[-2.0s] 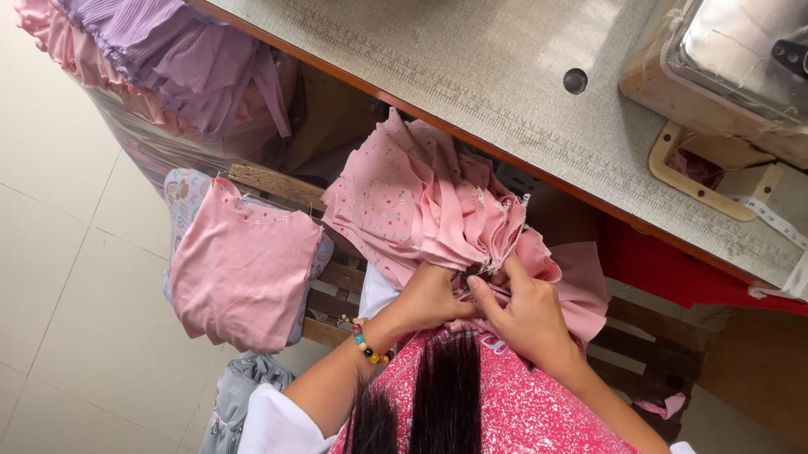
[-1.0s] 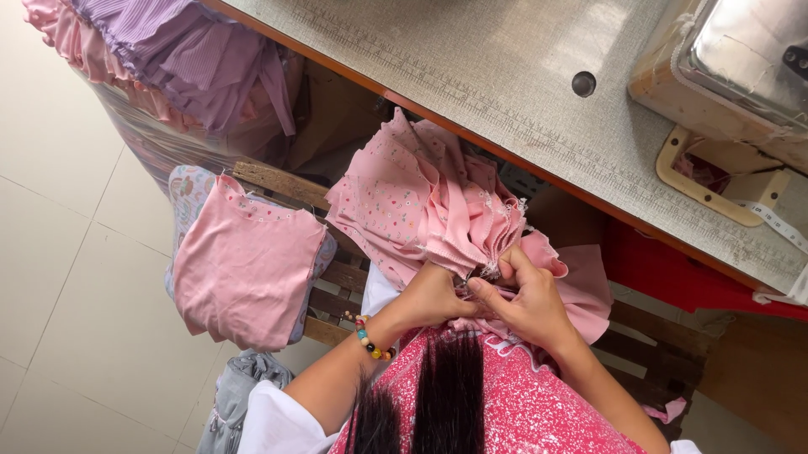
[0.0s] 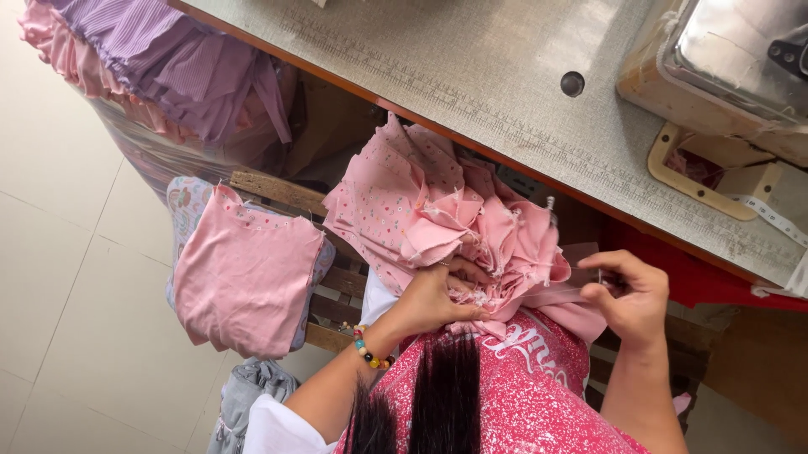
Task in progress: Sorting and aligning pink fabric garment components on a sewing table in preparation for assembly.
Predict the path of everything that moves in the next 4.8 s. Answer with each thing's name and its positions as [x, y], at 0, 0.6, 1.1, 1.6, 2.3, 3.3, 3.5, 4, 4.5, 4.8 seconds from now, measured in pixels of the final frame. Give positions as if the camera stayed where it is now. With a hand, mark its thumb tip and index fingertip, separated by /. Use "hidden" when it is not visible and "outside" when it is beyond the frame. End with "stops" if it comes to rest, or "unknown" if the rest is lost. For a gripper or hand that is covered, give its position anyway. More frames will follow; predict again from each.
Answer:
bundle of pink printed fabric pieces: [439, 224] [446, 227] [451, 225] [451, 226] [451, 227] [437, 222] [422, 226] [418, 233] [108, 403] [203, 322]
black thread snips: [609, 279] [565, 284] [587, 310] [542, 301] [545, 298] hidden hidden hidden [122, 417] hidden
left hand: [489, 317]/[485, 285] [494, 315]/[490, 290] [496, 317]/[502, 273] [499, 321]/[509, 271] [499, 319]/[508, 289] [493, 322]/[495, 304] [473, 342]/[475, 323] [369, 292]/[352, 211] [291, 300]/[241, 258] [277, 293]/[221, 267]
right hand: [584, 292]/[585, 268] [552, 294]/[563, 277] [570, 320]/[583, 302] [535, 305]/[546, 301] [541, 300]/[553, 301] [497, 304]/[519, 219] [490, 304]/[477, 244] [451, 269]/[453, 225] outside/[16, 444] [280, 238]/[273, 211]

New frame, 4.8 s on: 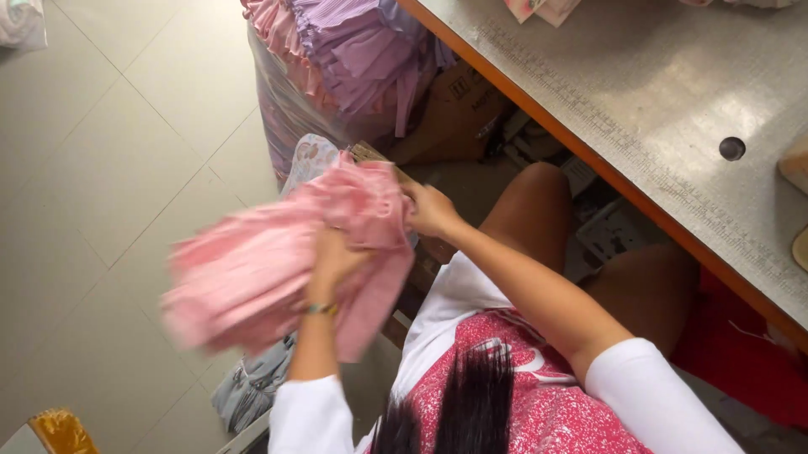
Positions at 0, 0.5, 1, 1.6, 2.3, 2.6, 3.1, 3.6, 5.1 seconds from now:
bundle of pink printed fabric pieces: [297, 262] [340, 237] [346, 231] [528, 202] stops
pink fabric strip: hidden hidden hidden hidden [763, 453] [763, 453] [802, 442] [778, 422] outside
left hand: [371, 259]/[336, 220] [224, 256]/[226, 279] [339, 263]/[324, 268] [289, 297]/[278, 312] [610, 170]/[592, 170] [678, 173]/[669, 168] [758, 189]/[748, 185] [770, 187]/[760, 181] [643, 264]/[623, 274]
right hand: [396, 212]/[396, 188] [408, 246]/[415, 222] [414, 225]/[420, 221] [513, 218]/[514, 201] outside outside [704, 404]/[712, 409] [709, 394]/[712, 402] outside

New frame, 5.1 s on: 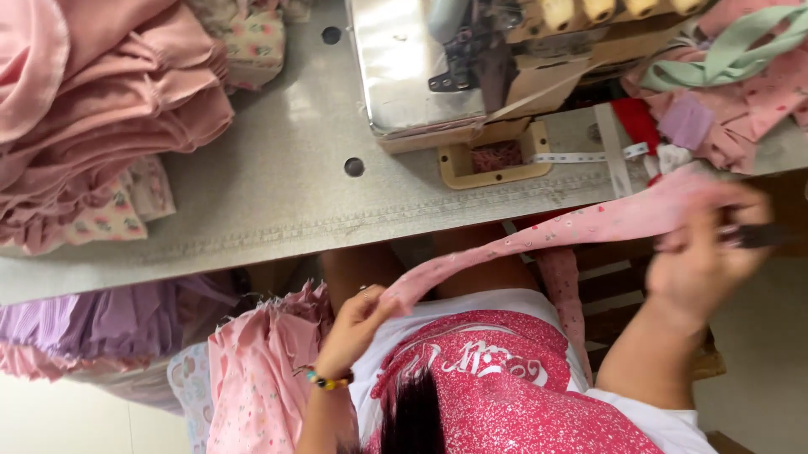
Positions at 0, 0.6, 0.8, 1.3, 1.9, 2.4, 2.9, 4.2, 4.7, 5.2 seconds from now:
black thread snips: [751, 236] [479, 313] [493, 298] [499, 283] [500, 278] hidden hidden [512, 264] [529, 225] [539, 210]
pink fabric strip: [555, 231] [413, 297] [424, 285] [427, 288] [421, 280] [464, 272] [493, 275] [424, 310] [446, 285] [451, 270]
left hand: [398, 300]/[399, 317] [421, 278]/[418, 257] [422, 293]/[425, 250] [453, 283]/[447, 275] [452, 274]/[454, 267] [443, 268]/[448, 269] [460, 271]/[464, 271] [447, 264]/[454, 258] [473, 281]/[472, 255] [474, 279]/[468, 268]
right hand: [693, 196]/[703, 204] [429, 316]/[429, 284] [445, 289]/[441, 279] [450, 286]/[452, 269] [457, 271]/[458, 268] [709, 232]/[682, 218] [685, 204]/[663, 215] [455, 259]/[464, 269] [478, 228]/[484, 228] [487, 206]/[495, 206]

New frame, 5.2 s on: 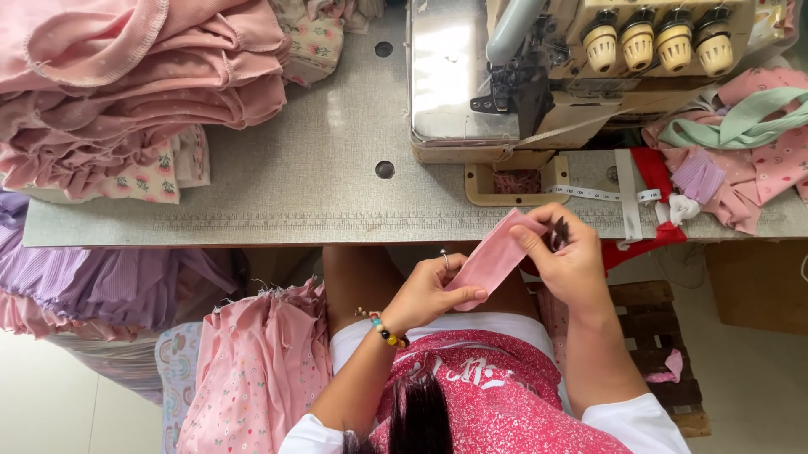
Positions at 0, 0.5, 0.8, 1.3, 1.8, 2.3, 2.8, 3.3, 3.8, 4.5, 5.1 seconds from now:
black thread snips: [558, 235] [600, 217] [612, 212] [564, 217] [498, 212] [428, 206] [429, 205] [453, 208] [504, 200] [504, 203] [505, 209]
pink fabric strip: [495, 257] [512, 247] [494, 239] [455, 226] [444, 229] [414, 228] [415, 223] [412, 220] [405, 224] [417, 231] [436, 231]
left hand: [486, 293]/[480, 282] [475, 297]/[472, 283] [430, 277]/[433, 259] [381, 236]/[380, 212] [384, 231]/[388, 216] [396, 222]/[392, 201] [393, 219]/[391, 208] [358, 199]/[356, 202] [328, 214]/[328, 222] [344, 226]/[332, 219] [451, 230]/[444, 228]
right hand: [511, 224]/[518, 226] [559, 199]/[567, 207] [569, 196]/[577, 198] [528, 215]/[537, 213] [496, 211]/[504, 188] [406, 229]/[429, 231] [411, 220]/[431, 228] [443, 239]/[454, 234] [476, 226]/[481, 223] [481, 232]/[479, 214] [474, 227]/[473, 221]

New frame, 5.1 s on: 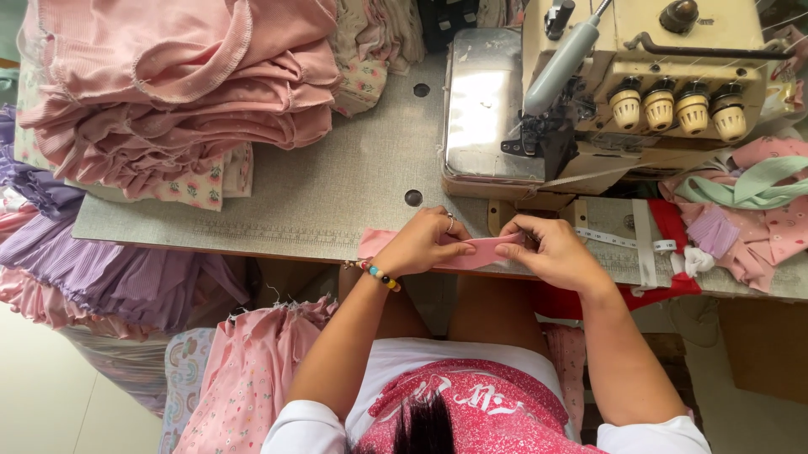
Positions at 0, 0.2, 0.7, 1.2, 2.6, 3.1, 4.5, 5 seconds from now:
black thread snips: [529, 237] [529, 235] [538, 242] [537, 254] [522, 257] [522, 255] [569, 149] [570, 139]
pink fabric strip: [461, 252] [465, 252] [450, 254] [448, 259] [437, 263] [448, 264] [496, 156] [498, 156]
left hand: [475, 252]/[469, 251] [478, 249]/[470, 249] [475, 281]/[483, 240] [389, 270]/[397, 248] [375, 265]/[380, 258] [379, 263]/[383, 257] [516, 195]/[533, 158] [531, 190]/[542, 150]
right hand: [499, 251]/[498, 246] [498, 246]/[499, 241] [510, 246]/[510, 240] [514, 260]/[514, 251] [497, 268]/[505, 266] [493, 266]/[498, 253] [538, 160]/[538, 155] [545, 143]/[547, 140]

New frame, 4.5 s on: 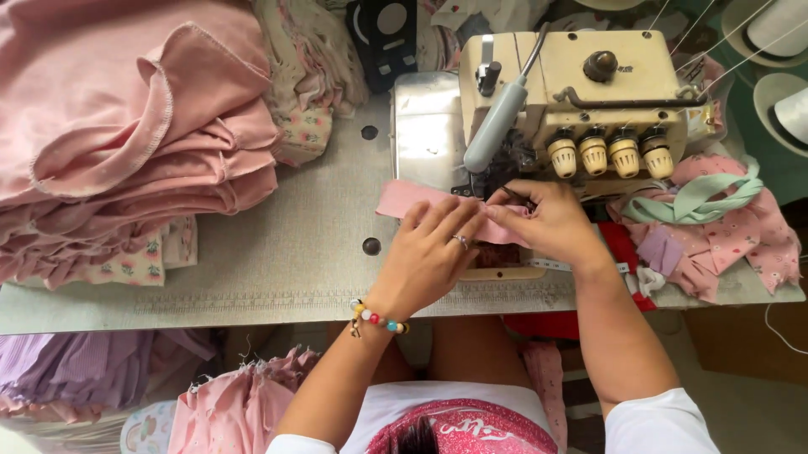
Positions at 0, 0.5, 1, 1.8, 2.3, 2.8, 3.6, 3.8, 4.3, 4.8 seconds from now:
black thread snips: [518, 198] [518, 185] [536, 213] [563, 255] [578, 263] [577, 272] [668, 221] hidden hidden hidden
pink fabric strip: [448, 209] [450, 207] [462, 205] [447, 230] [536, 245] [505, 313] [494, 335] [489, 331] [444, 331] [422, 347]
left hand: [472, 246]/[484, 212] [486, 239]/[492, 202] [486, 242]/[484, 196] [433, 265]/[453, 217] [537, 273]/[539, 266] [504, 294]/[504, 305] [498, 314]/[497, 318] [494, 312]/[495, 317] [447, 331]/[439, 327] [413, 349]/[414, 350]
right hand: [489, 211]/[489, 205] [494, 190]/[497, 186] [515, 205]/[522, 181] [541, 244]/[549, 237] [540, 254]/[533, 253] [562, 290]/[579, 266] [622, 250]/[627, 251] [498, 321]/[500, 312] [452, 339]/[460, 311] [440, 338]/[443, 333]

